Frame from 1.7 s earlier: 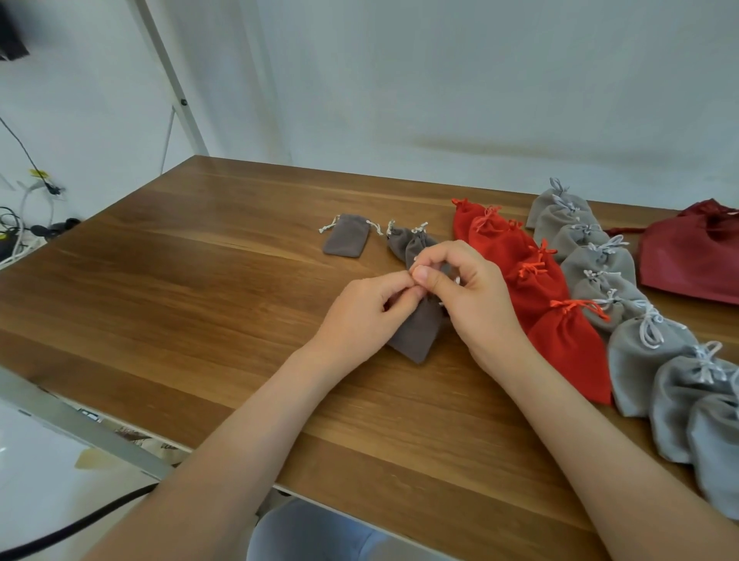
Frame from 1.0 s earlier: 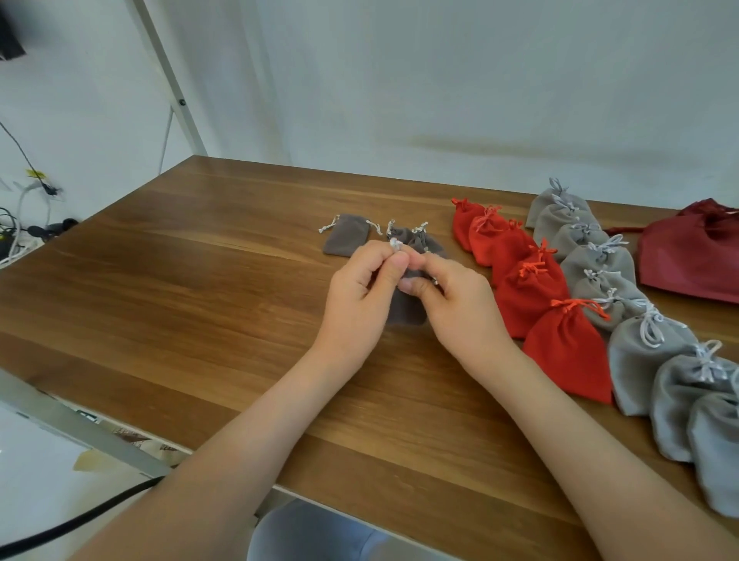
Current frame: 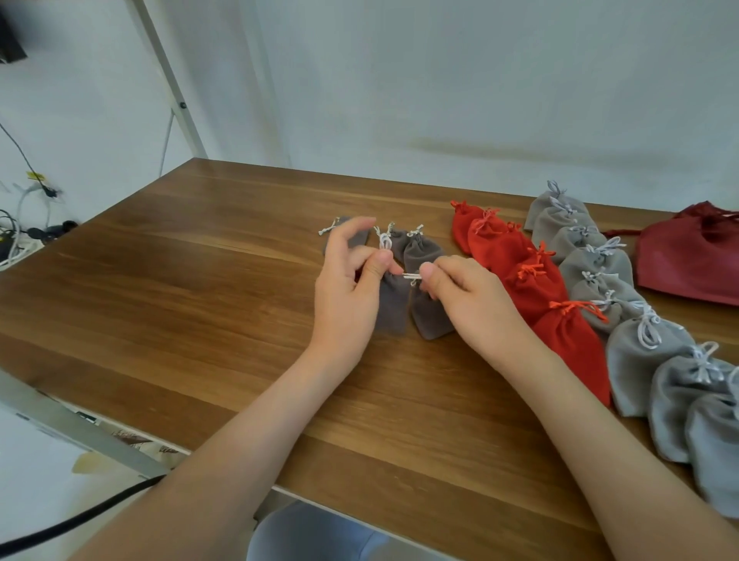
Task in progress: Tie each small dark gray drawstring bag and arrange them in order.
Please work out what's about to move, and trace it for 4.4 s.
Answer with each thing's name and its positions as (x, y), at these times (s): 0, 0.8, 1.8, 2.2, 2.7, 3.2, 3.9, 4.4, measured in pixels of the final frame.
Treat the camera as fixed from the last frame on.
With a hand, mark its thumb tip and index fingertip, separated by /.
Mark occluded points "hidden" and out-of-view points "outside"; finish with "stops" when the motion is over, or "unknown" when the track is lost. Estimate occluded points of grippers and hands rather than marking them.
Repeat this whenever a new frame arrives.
small dark gray drawstring bag: (391, 304) (403, 312) (407, 314) (408, 315) (410, 329) (398, 318) (401, 315) (427, 315)
left hand: (382, 247)/(377, 218) (394, 262)/(404, 264) (404, 264)/(415, 267) (412, 263)/(423, 266) (416, 273)/(422, 287) (400, 261)/(410, 259) (407, 258)/(423, 265) (418, 272)/(431, 272)
right hand: (422, 263)/(427, 298) (410, 278)/(400, 275) (422, 269)/(426, 226) (418, 268)/(405, 266) (423, 262)/(415, 265) (404, 282)/(395, 285) (408, 282)/(395, 282) (416, 281)/(401, 285)

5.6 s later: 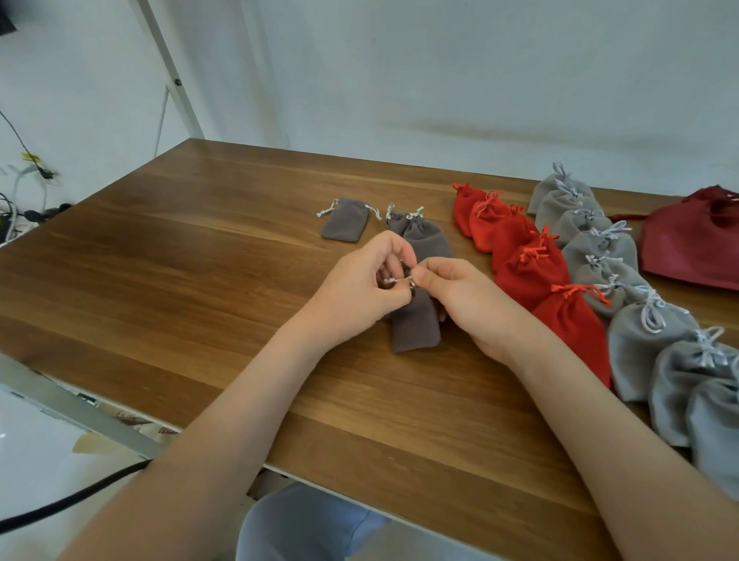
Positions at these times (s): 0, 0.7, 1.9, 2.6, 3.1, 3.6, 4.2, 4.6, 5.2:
small dark gray drawstring bag: (415, 320) (406, 304) (411, 290) (420, 279) (439, 257) (437, 256) hidden hidden (430, 239)
small dark gray drawstring bag: (345, 220) (345, 220) (345, 220) (345, 220) (345, 220) (358, 234) (416, 276) (425, 276) (437, 273)
small dark gray drawstring bag: hidden hidden hidden (395, 283) (421, 271) (420, 266) hidden hidden (412, 270)
left hand: (409, 282)/(418, 266) (401, 265)/(405, 248) (389, 248)/(390, 256) (370, 247)/(366, 247) (396, 250)/(394, 254) (363, 247)/(355, 248) (398, 233)/(390, 187) (404, 239)/(399, 275) (384, 232)/(375, 269)
right hand: (409, 267)/(403, 290) (415, 269)/(396, 259) (418, 250)/(407, 254) (419, 274)/(419, 265) (442, 257)/(458, 221) (428, 258)/(423, 218) (423, 245)/(416, 235) (438, 233)/(421, 237) (479, 207)/(462, 197)

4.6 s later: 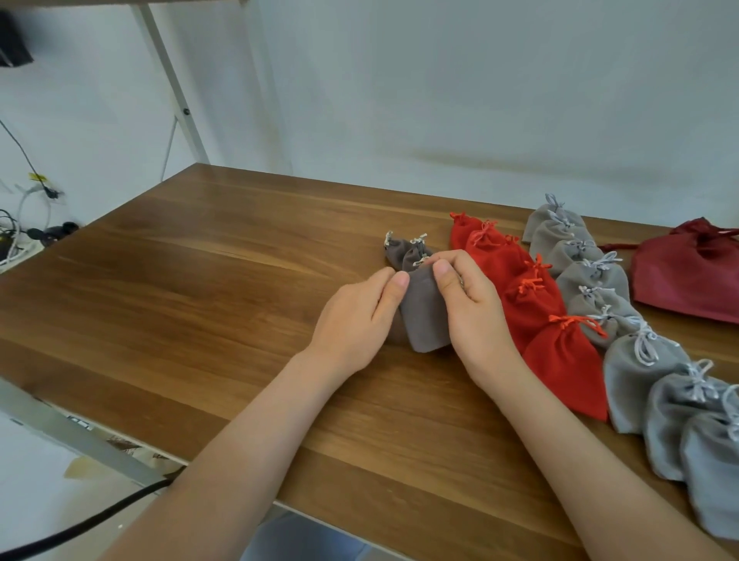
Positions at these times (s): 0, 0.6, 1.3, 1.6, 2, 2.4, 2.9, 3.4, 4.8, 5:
small dark gray drawstring bag: (424, 308) (435, 306) (402, 323) (400, 321) (398, 321) (418, 324) (429, 340) (412, 328) (413, 320) (400, 322)
left hand: (404, 271)/(398, 305) (384, 264)/(376, 300) (393, 268)/(397, 268) (390, 266)/(399, 280) (387, 262)/(397, 266) (401, 275)/(403, 300) (406, 299)/(409, 323) (414, 270)/(418, 281) (400, 267)/(413, 261) (401, 264)/(412, 262)
right hand: (436, 264)/(419, 268) (474, 240)/(459, 231) (402, 284)/(393, 294) (405, 274)/(400, 290) (408, 273)/(402, 282) (425, 258)/(420, 262) (407, 285)/(400, 282) (413, 265)/(410, 265) (417, 283)/(407, 279) (401, 294)/(417, 312)

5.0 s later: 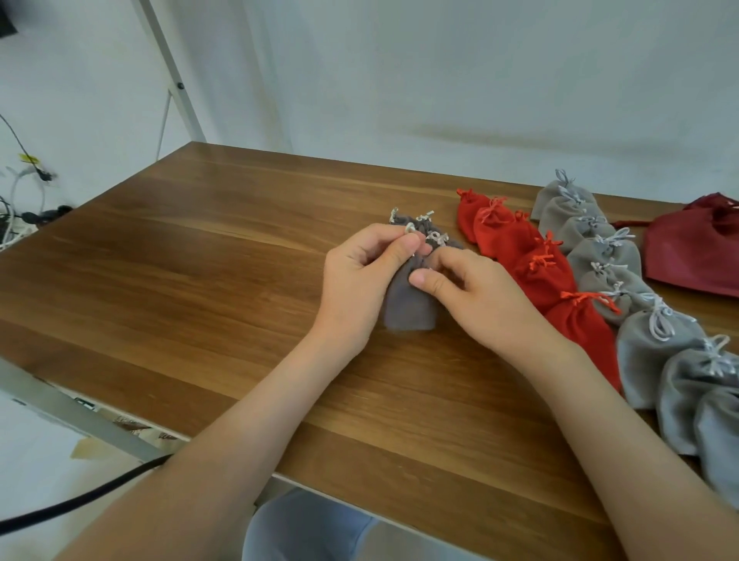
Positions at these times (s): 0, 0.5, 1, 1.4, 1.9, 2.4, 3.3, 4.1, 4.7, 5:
small dark gray drawstring bag: (410, 298) (410, 304) (422, 308) (423, 310) (426, 315) (433, 298) (433, 321) (418, 307) (445, 307) (445, 327)
left hand: (409, 240)/(421, 237) (408, 243)/(426, 252) (410, 248)/(405, 246) (412, 253)/(427, 256) (421, 260)/(430, 258) (410, 247)/(418, 248) (427, 264)/(433, 272) (412, 247)/(426, 249) (431, 259)/(440, 263) (433, 279)/(438, 279)
right hand: (409, 271)/(425, 289) (435, 257)/(446, 289) (430, 255)/(414, 263) (423, 262)/(420, 256) (430, 267)/(423, 262) (463, 252)/(460, 203) (440, 251)/(435, 256) (416, 256)/(412, 267) (427, 268)/(415, 277) (435, 269)/(423, 286)

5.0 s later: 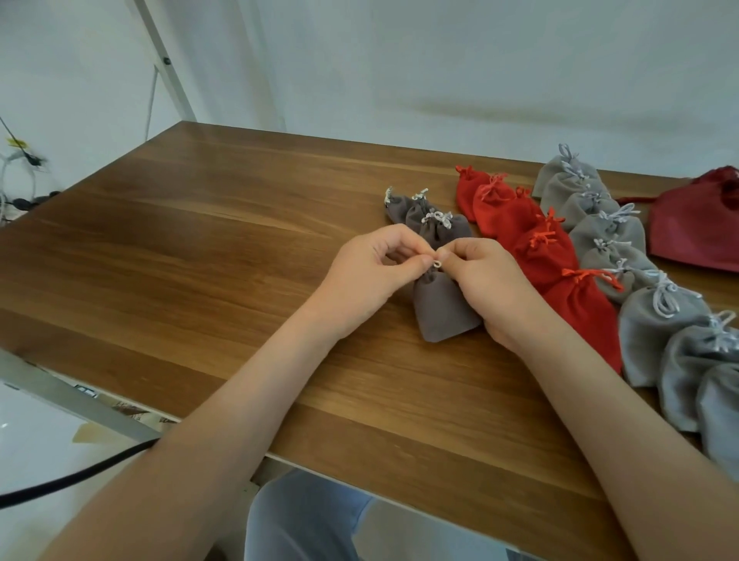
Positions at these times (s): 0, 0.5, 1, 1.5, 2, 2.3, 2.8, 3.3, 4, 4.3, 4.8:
small dark gray drawstring bag: (443, 307) (423, 310) (417, 302) (415, 289) (412, 287) (407, 289) (408, 284) (412, 278) (434, 269) (447, 271) (443, 279)
left hand: (431, 258)/(436, 257) (416, 266)/(420, 263) (409, 260)/(405, 269) (416, 239)/(426, 235) (413, 235)/(426, 222) (412, 236)/(426, 224) (417, 239)/(427, 240) (404, 227)/(417, 230) (417, 233)/(433, 237) (423, 238)/(437, 251) (430, 250)/(440, 254)
right hand: (433, 248)/(421, 265) (432, 254)/(427, 256) (426, 245)/(423, 253) (436, 231)/(422, 253) (431, 232)/(416, 254) (427, 236)/(420, 247) (428, 234)/(425, 238) (468, 234)/(452, 230) (429, 229)/(410, 223) (428, 229)/(433, 234) (429, 225)/(424, 228)

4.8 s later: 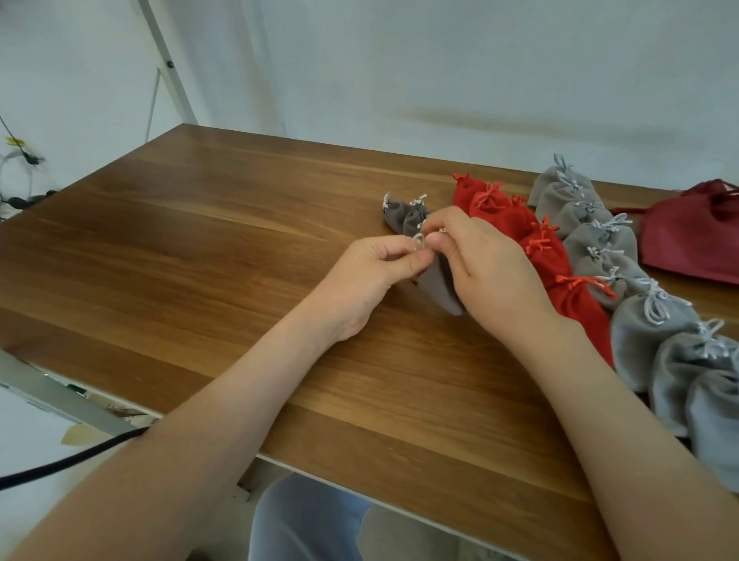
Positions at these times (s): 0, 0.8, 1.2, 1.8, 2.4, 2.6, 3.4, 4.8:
small dark gray drawstring bag: (440, 283) (399, 289) (408, 290) (412, 301) (415, 303) (411, 303) (410, 308) (402, 303)
left hand: (428, 255)/(438, 259) (394, 225)/(416, 228) (401, 234)/(405, 233) (401, 239)/(419, 249) (429, 254)/(427, 257) (414, 242)/(417, 263) (415, 240)/(423, 262) (413, 230)/(426, 246)
right hand: (428, 230)/(423, 233) (398, 255)/(405, 258) (444, 236)/(441, 256) (415, 253)/(407, 248) (428, 258)/(417, 240) (421, 255)/(417, 246) (425, 245)/(425, 248) (418, 252)/(407, 264)

